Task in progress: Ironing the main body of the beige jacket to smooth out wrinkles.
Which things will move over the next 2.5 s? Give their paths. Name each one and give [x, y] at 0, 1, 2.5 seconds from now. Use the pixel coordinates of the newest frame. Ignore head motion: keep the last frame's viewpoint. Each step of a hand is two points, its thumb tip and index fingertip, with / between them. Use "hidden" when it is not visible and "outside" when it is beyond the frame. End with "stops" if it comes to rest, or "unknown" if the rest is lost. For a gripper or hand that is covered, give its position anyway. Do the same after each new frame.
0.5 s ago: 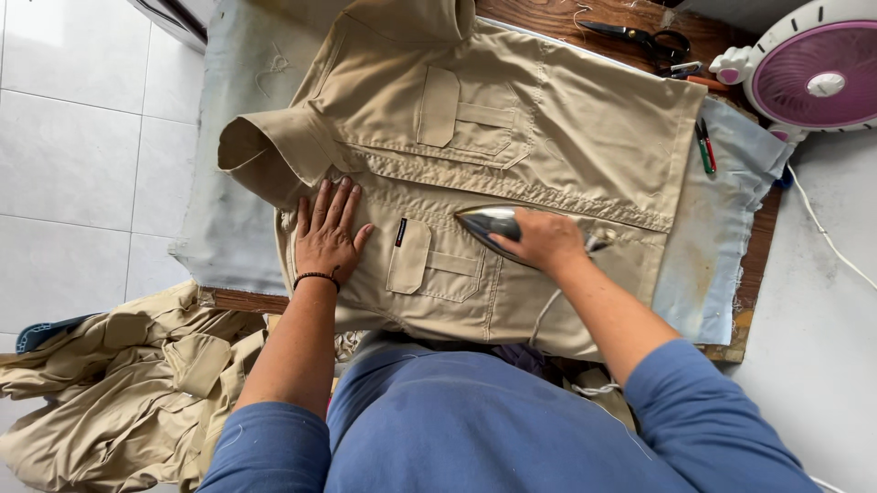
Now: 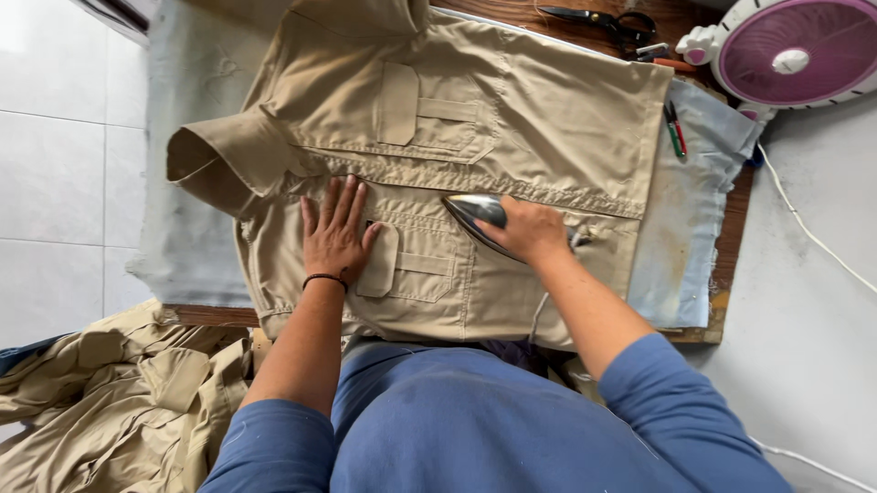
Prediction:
grey and silver clothes iron: [504, 225] [425, 198] [370, 191]
left hand: [382, 232]/[366, 192] [328, 227]/[307, 189] [273, 173]/[271, 165]
right hand: [482, 235]/[511, 225] [404, 223]/[427, 203] [347, 215]/[372, 194]

